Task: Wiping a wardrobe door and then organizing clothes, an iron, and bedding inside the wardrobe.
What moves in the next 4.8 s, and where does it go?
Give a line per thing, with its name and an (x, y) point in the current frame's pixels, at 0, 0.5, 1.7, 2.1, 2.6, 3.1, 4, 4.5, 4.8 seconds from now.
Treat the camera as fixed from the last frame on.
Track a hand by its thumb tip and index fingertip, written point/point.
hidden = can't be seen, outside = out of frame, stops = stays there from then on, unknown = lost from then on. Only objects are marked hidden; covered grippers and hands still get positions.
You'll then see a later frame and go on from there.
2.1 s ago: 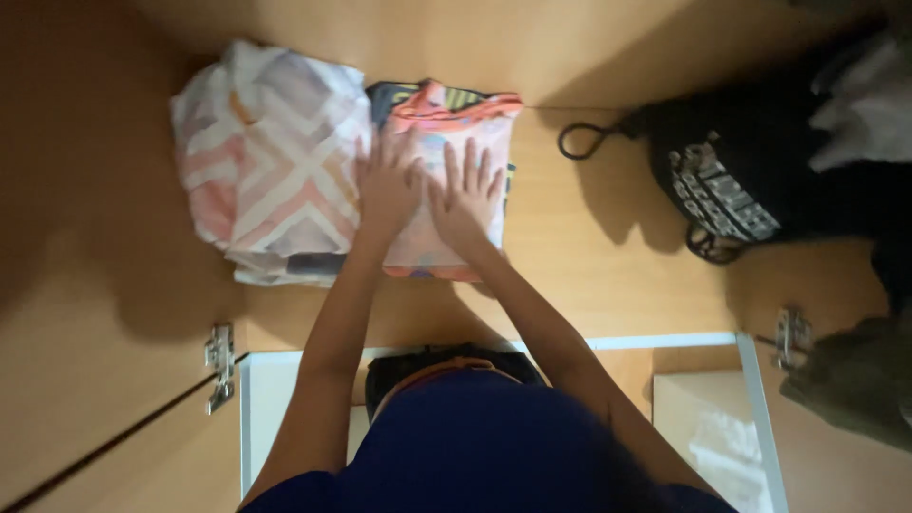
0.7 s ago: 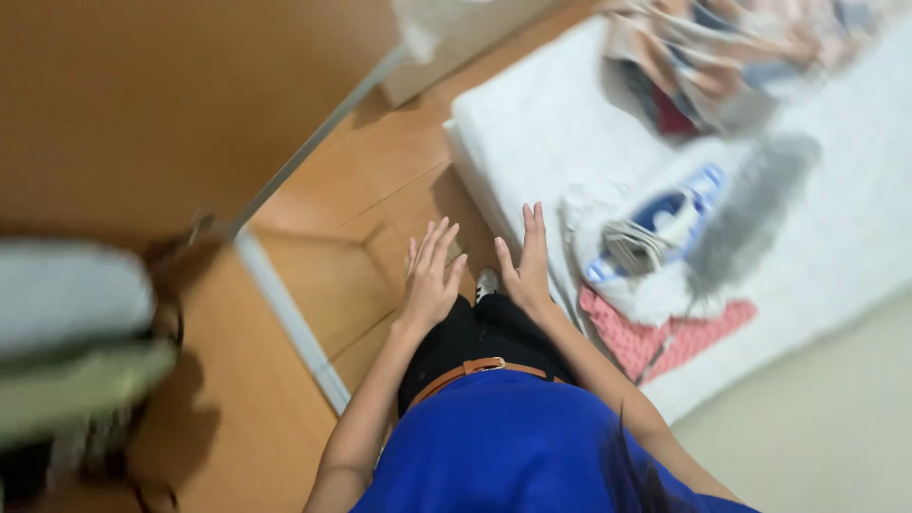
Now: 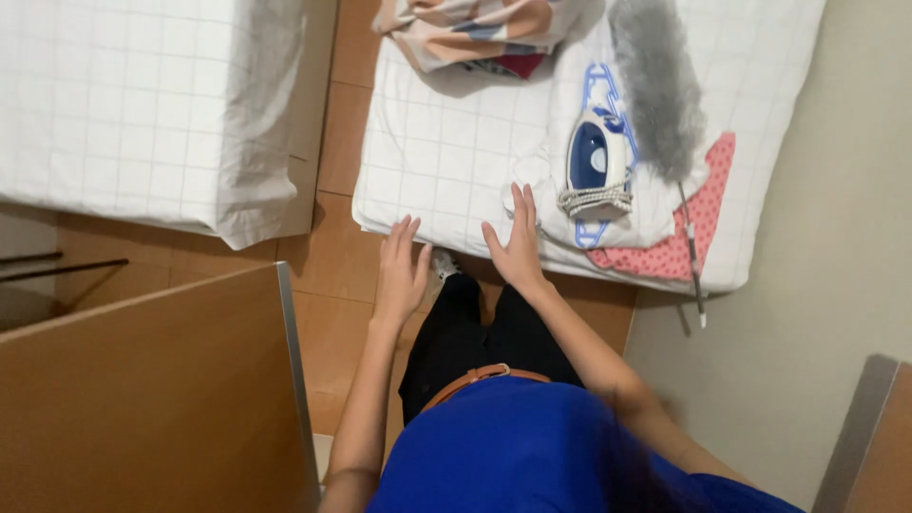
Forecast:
blue and white clothes iron: (597, 164) (597, 164) (519, 134) (474, 208) (335, 388) outside outside outside outside
left hand: (428, 249)/(416, 222) (495, 205)/(493, 173) (477, 167)/(518, 166) (442, 259)/(479, 237) (384, 445)/(322, 455) outside outside outside outside
right hand: (485, 226)/(517, 186) (551, 208)/(587, 178) (523, 175)/(547, 149) (487, 284)/(494, 235) (387, 449)/(362, 430) outside outside outside outside

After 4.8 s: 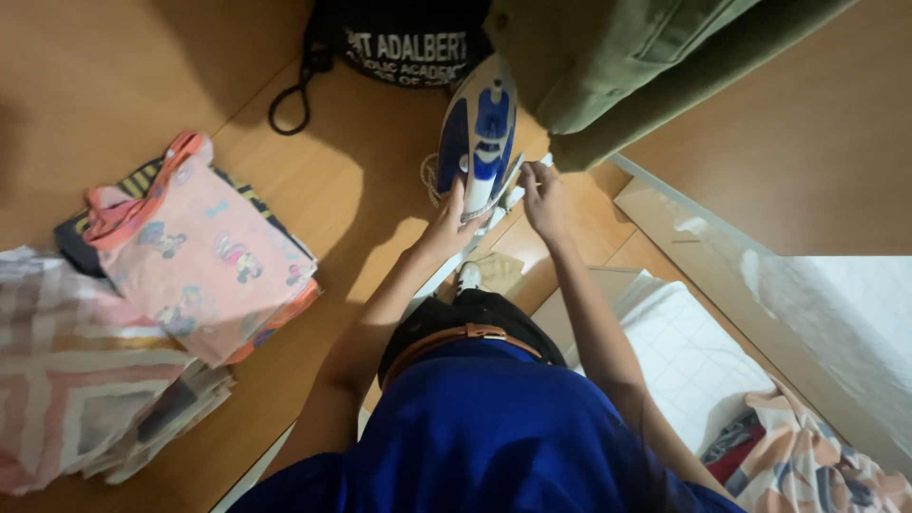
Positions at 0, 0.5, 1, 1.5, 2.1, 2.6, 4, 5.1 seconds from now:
blue and white clothes iron: (479, 140) (477, 156) (476, 150) (484, 144) (480, 135) (486, 127) (432, 104) (432, 104)
light blue plastic hanger: outside outside outside outside outside outside outside (645, 472)
left hand: (485, 217)/(460, 169) (487, 218)/(467, 176) (486, 202)/(485, 170) (506, 177)/(459, 128) (510, 138)/(481, 83) (506, 134)/(482, 86) (627, 400)/(654, 358) (641, 482)/(654, 455)
right hand: (523, 171)/(521, 171) (538, 169)/(531, 164) (488, 194)/(512, 145) (479, 172)/(515, 135) (504, 139)/(495, 137) (517, 122)/(528, 117) (639, 422)/(649, 427) outside

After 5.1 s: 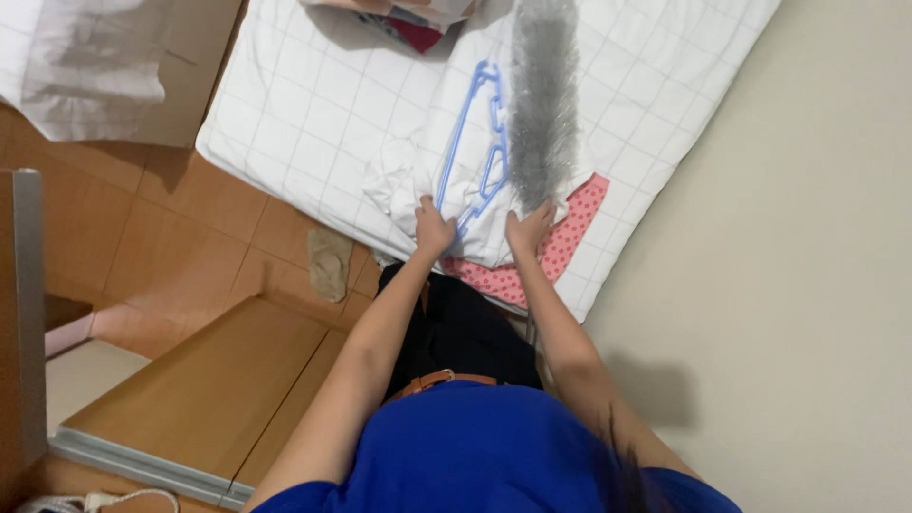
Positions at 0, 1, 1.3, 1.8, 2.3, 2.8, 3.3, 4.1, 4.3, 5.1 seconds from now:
light blue plastic hanger: (475, 154) (470, 251) (368, 394) outside outside hidden hidden hidden hidden hidden
left hand: (457, 215)/(429, 193) (387, 301)/(399, 288) (375, 406)/(283, 399) outside outside unknown
right hand: (509, 211)/(552, 198) (602, 179)/(498, 173) (463, 327)/(383, 316) outside outside unknown

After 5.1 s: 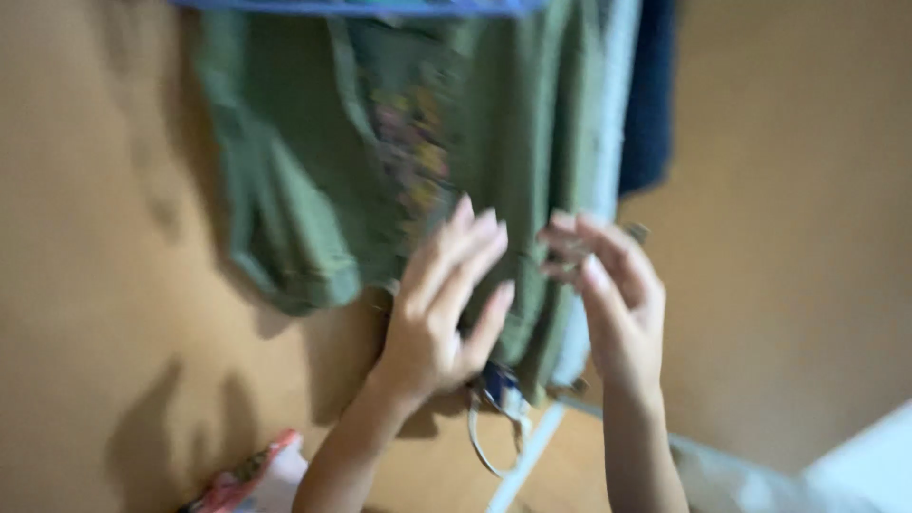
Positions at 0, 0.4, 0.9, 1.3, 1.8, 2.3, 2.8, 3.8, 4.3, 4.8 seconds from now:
left hand: (504, 285)/(502, 235) outside outside outside outside outside outside outside outside outside
right hand: (593, 264)/(589, 217) outside outside outside outside outside outside outside outside outside

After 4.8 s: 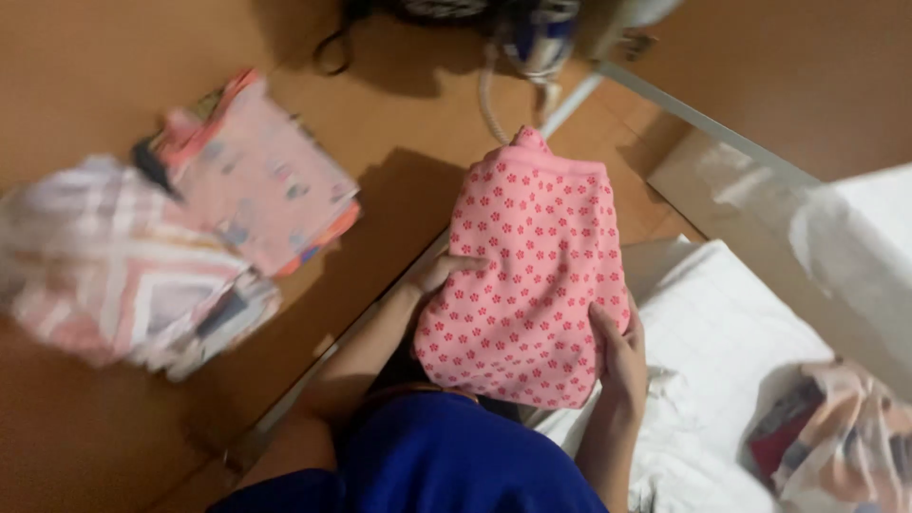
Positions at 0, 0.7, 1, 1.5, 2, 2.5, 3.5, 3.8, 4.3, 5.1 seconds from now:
folded pink floral cloth: (527, 278) (383, 136) (348, 16) (338, 34) (332, 17) (330, 16) (419, 100) stops
beige wiping rag: (466, 255) (466, 255) (466, 255) (466, 255) (466, 255) (466, 255) (466, 255) (466, 255) (466, 255) (490, 276)
left hand: (482, 268)/(494, 236) (287, 119)/(295, 107) outside/(251, 8) (253, 5)/(248, 6) outside (330, 75)/(319, 84) (542, 181)/(550, 155) (563, 225)/(569, 212) (553, 230)/(553, 226) (520, 238)/(511, 229)
right hand: (594, 307)/(601, 278) (391, 96)/(395, 58) outside outside outside outside (560, 195)/(604, 176) (585, 245)/(628, 240) (558, 249)/(587, 242) (536, 258)/(554, 261)

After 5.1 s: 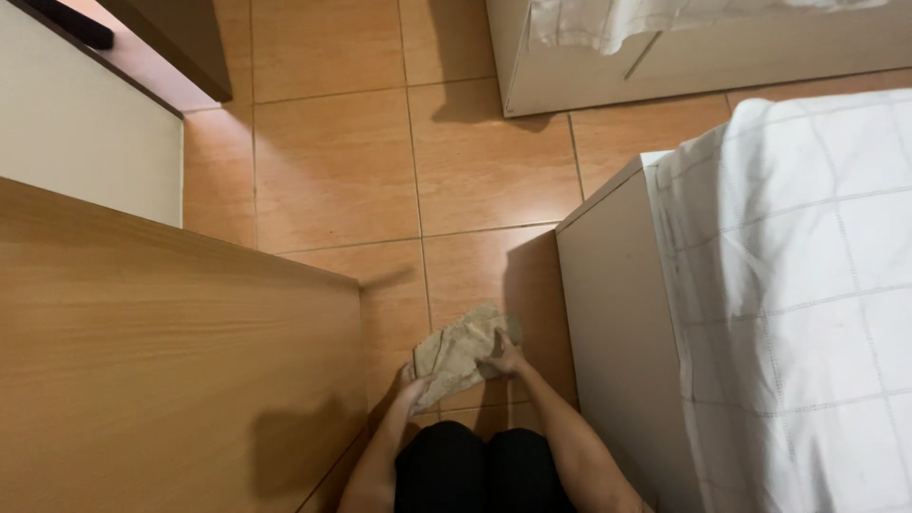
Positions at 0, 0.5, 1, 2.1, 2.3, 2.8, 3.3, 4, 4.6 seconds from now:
beige wiping rag: (459, 356) (471, 414) outside outside outside outside outside hidden outside
left hand: (437, 376)/(416, 365) (460, 375)/(467, 383) outside unknown
right hand: (479, 359)/(502, 327) (487, 396)/(485, 408) outside unknown

